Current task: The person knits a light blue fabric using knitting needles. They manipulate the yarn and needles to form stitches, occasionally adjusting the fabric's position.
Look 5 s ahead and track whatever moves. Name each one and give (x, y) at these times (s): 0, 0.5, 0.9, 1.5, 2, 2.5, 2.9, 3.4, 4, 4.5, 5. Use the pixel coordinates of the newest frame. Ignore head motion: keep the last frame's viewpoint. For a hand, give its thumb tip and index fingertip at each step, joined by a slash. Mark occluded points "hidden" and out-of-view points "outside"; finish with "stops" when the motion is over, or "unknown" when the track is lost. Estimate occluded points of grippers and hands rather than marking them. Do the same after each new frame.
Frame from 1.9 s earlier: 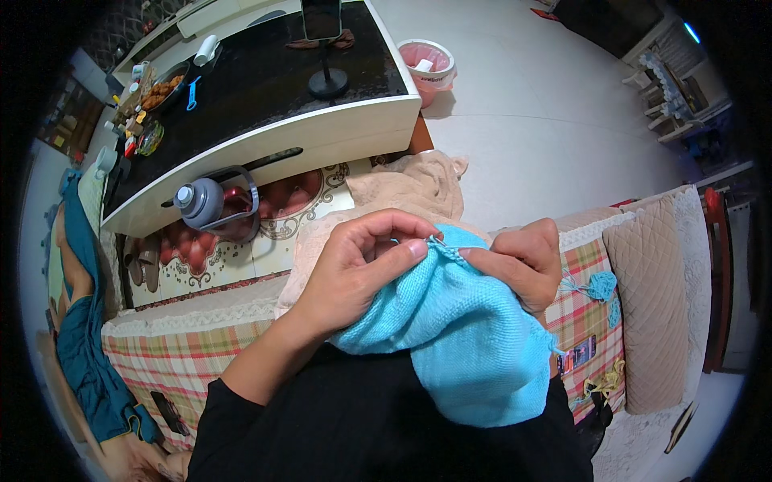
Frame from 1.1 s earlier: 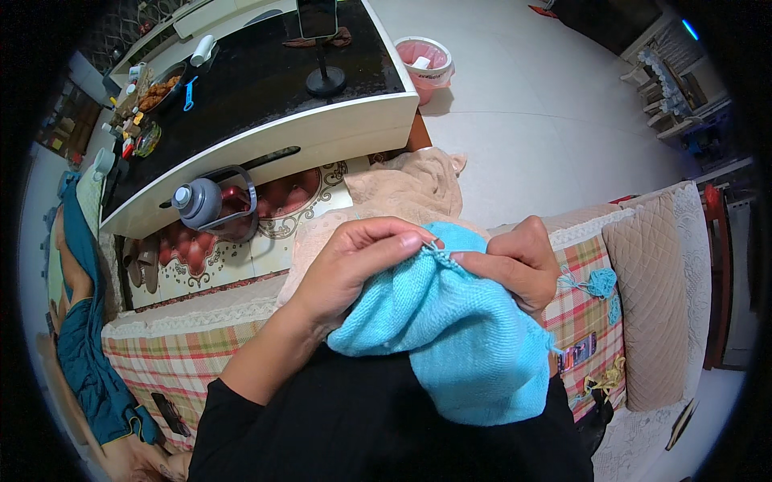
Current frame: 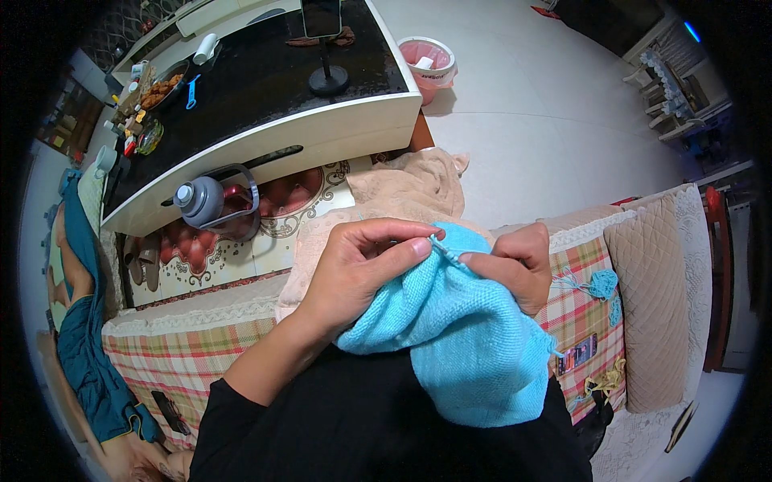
metal knitting needle: (449, 254) (450, 246) (449, 249) (455, 247) (449, 247) (457, 256) (450, 250) (455, 269) (455, 260) (450, 272) (458, 259)
metal knitting needle: (432, 240) (435, 231) (438, 228) (446, 242) (425, 233) (448, 259) (423, 238) (440, 258) (445, 258) (434, 257) (447, 255)
left hand: (428, 247)/(436, 234) (429, 244)/(435, 232) (430, 241)/(441, 220) (436, 254)/(442, 242) (424, 241)/(430, 226) (443, 274)/(446, 262) (428, 253)/(437, 233) (431, 269)/(440, 258) (433, 273)/(444, 258) (422, 253)/(437, 246) (435, 270)/(443, 251)
right hand: (451, 286)/(461, 257) (450, 283)/(462, 255) (453, 289)/(462, 261) (451, 272)/(465, 246) (449, 279)/(463, 247) (439, 262)/(449, 230) (454, 286)/(464, 249) (456, 298)/(461, 263) (448, 279)/(466, 250) (456, 298)/(461, 267) (431, 264)/(438, 248)

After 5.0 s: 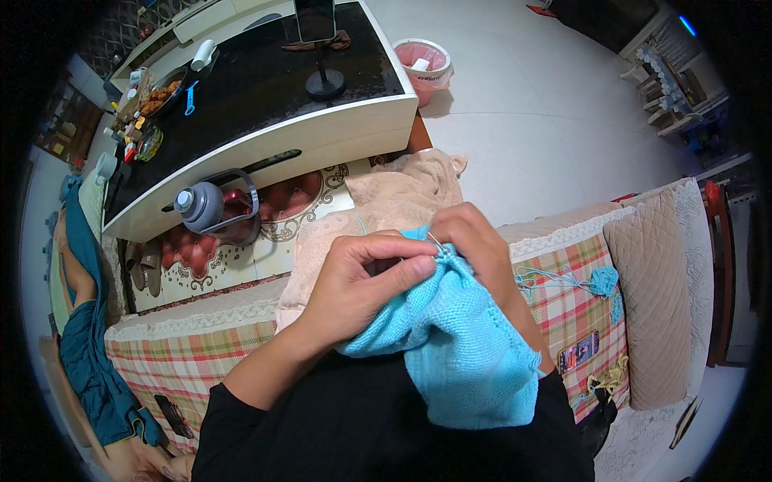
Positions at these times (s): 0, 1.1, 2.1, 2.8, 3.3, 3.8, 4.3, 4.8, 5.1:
metal knitting needle: (440, 254) (433, 243) (431, 247) (424, 252) (428, 247) (435, 251) (431, 249) (424, 233) (442, 256)
left hand: (428, 269)/(436, 250) (427, 252)/(431, 239) (427, 257)/(436, 244) (417, 258)/(430, 248) (417, 257)/(428, 245) (426, 262)/(433, 251) (420, 260)/(431, 242) (416, 242)/(426, 229) (432, 267)/(438, 254)
right hand: (425, 264)/(432, 247) (444, 277)/(454, 252) (451, 262)/(465, 240) (446, 298)/(452, 261) (442, 265)/(450, 237) (439, 265)/(448, 231) (437, 268)/(446, 245) (443, 281)/(453, 259) (425, 268)/(433, 229)

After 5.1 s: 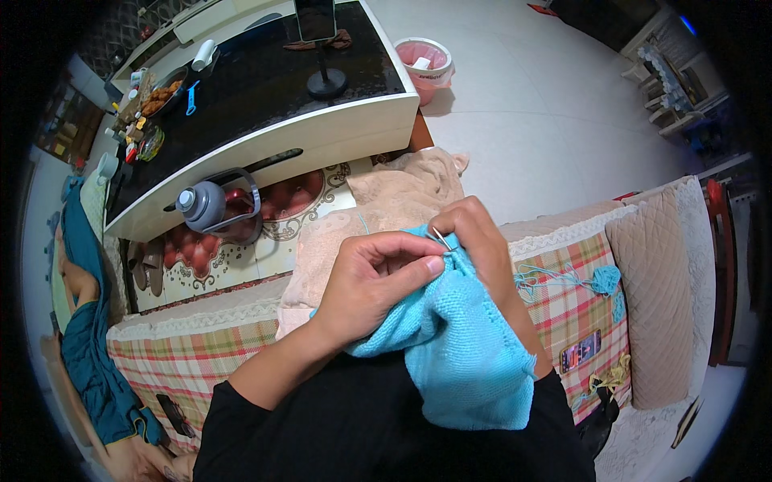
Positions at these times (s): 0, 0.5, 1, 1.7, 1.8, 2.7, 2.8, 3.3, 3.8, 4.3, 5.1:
metal knitting needle: (451, 252) (448, 267) (448, 248) (443, 264) (443, 264) (441, 260) (443, 269) (450, 254) (450, 256) (451, 253) (449, 245)
metal knitting needle: (445, 254) (440, 256) (427, 247) (427, 249) (427, 250) (428, 252) (428, 252) (432, 248) (431, 241) (446, 252) (434, 246)
left hand: (435, 265)/(441, 252) (425, 261)/(436, 249) (423, 257)/(432, 245) (419, 260)/(429, 247) (420, 261)/(429, 247) (419, 253)/(434, 245) (418, 256)/(431, 247) (424, 259)/(433, 246) (423, 252)/(433, 237) (432, 263)/(439, 249) (429, 261)/(436, 250)
right hand: (428, 266)/(436, 228) (441, 283)/(452, 260) (443, 270)/(457, 236) (455, 292)/(460, 258) (455, 293)/(459, 258) (446, 283)/(451, 257) (452, 289)/(453, 263) (433, 265)/(442, 245) (448, 283)/(461, 258) (436, 260)/(443, 231) (447, 266)/(461, 246)

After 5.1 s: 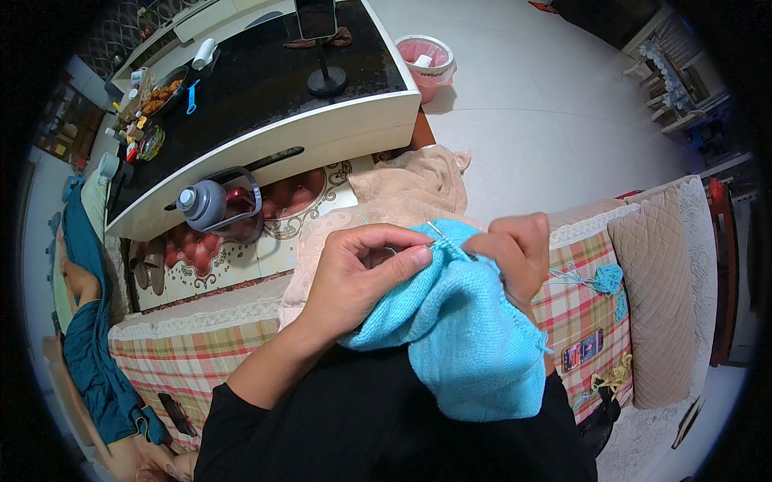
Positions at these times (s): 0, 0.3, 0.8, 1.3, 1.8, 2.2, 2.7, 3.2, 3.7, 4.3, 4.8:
metal knitting needle: (450, 243) (449, 249) (443, 262) (448, 261) (440, 246) (443, 247) (441, 253) (448, 255) (441, 258) (444, 251) (419, 245)
metal knitting needle: (434, 245) (433, 250) (429, 250) (438, 263) (427, 242) (423, 240) (427, 235) (442, 255) (435, 248) (411, 234) (390, 223)
left hand: (430, 261)/(437, 249) (427, 263)/(433, 253) (420, 260)/(433, 249) (430, 273)/(437, 261) (418, 252)/(425, 243) (418, 251)/(427, 230) (421, 248)/(432, 233) (430, 266)/(437, 251) (424, 259)/(435, 247) (440, 260)/(450, 259) (411, 240)/(418, 246)
right hand: (448, 265)/(462, 245) (439, 269)/(453, 233) (445, 295)/(453, 258) (427, 266)/(427, 235) (449, 272)/(454, 245) (440, 262)/(448, 241) (442, 281)/(451, 258) (420, 270)/(428, 235) (431, 277)/(441, 254) (428, 258)/(438, 231) (448, 272)/(452, 266)

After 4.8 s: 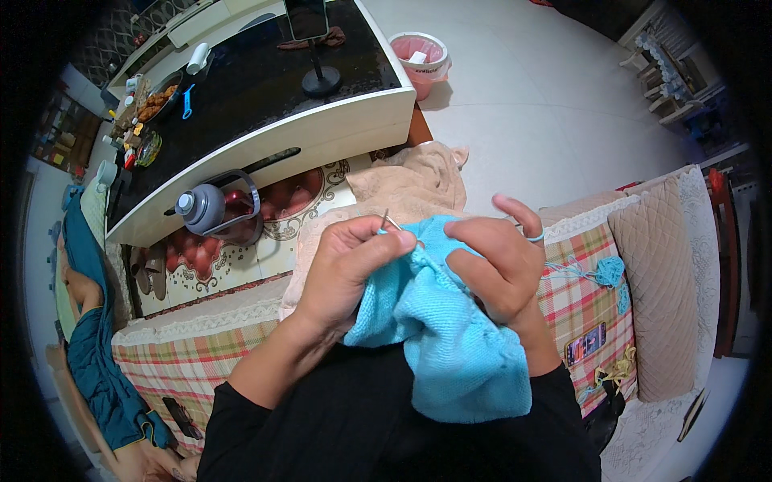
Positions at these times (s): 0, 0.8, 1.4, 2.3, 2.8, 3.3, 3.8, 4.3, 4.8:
metal knitting needle: (415, 242) (452, 240) (442, 251) (436, 259) (438, 257) (439, 255) (446, 247) (442, 246) (442, 252)
metal knitting needle: (385, 221) (420, 243) (436, 252) (421, 245) (421, 243) (419, 241) stops
left hand: (406, 237)/(413, 243) (410, 253)/(425, 240) (428, 268)/(430, 255) (410, 256)/(424, 245) (411, 254)/(423, 241) (411, 252)/(423, 240) (414, 245)/(425, 239) (414, 241)/(426, 233) (413, 249)/(428, 236)
right hand: (445, 269)/(449, 263) (450, 266)/(461, 241) (423, 263)/(431, 223) (447, 290)/(449, 252) (446, 292)/(450, 252) (449, 291)/(452, 252) (448, 285)/(459, 246) (451, 286)/(459, 244) (453, 287)/(455, 249)

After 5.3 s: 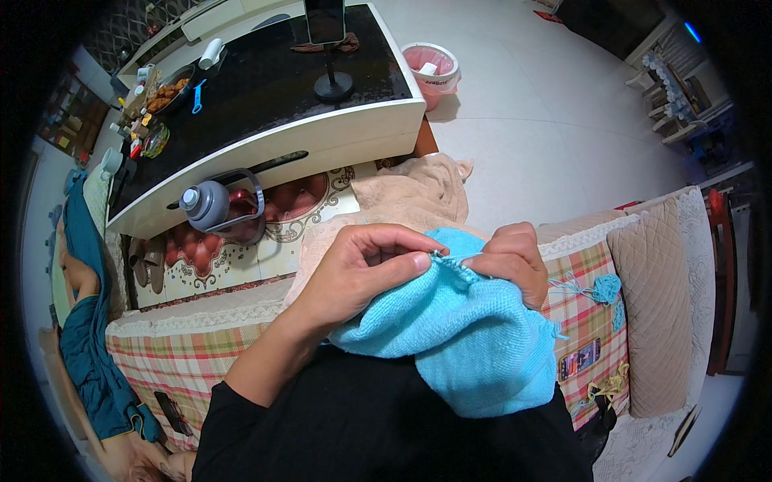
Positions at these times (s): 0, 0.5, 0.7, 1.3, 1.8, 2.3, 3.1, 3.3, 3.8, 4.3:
metal knitting needle: (455, 266) (454, 262) (450, 259) (450, 256) (452, 251) (450, 256) (448, 251) (453, 271) (452, 255) (450, 262)
metal knitting needle: (438, 254) (447, 263) (440, 257) (436, 251) (436, 250) (434, 236) (431, 236) (443, 259) (434, 253) (438, 260)
left hand: (429, 264)/(439, 252) (435, 275)/(443, 264) (430, 266)/(438, 257) (429, 262)/(435, 249) (426, 259)/(436, 244) (426, 251)/(435, 235) (424, 246)/(429, 233) (434, 264)/(442, 251) (428, 268)/(435, 252) (429, 269)/(439, 261)
right hand: (452, 299)/(460, 264) (440, 263)/(448, 228) (447, 269)/(460, 236) (452, 280)/(461, 248) (445, 273)/(457, 243) (447, 291)/(461, 258) (449, 278)/(460, 249) (447, 288)/(458, 266) (445, 273)/(460, 243) (453, 275)/(464, 245)

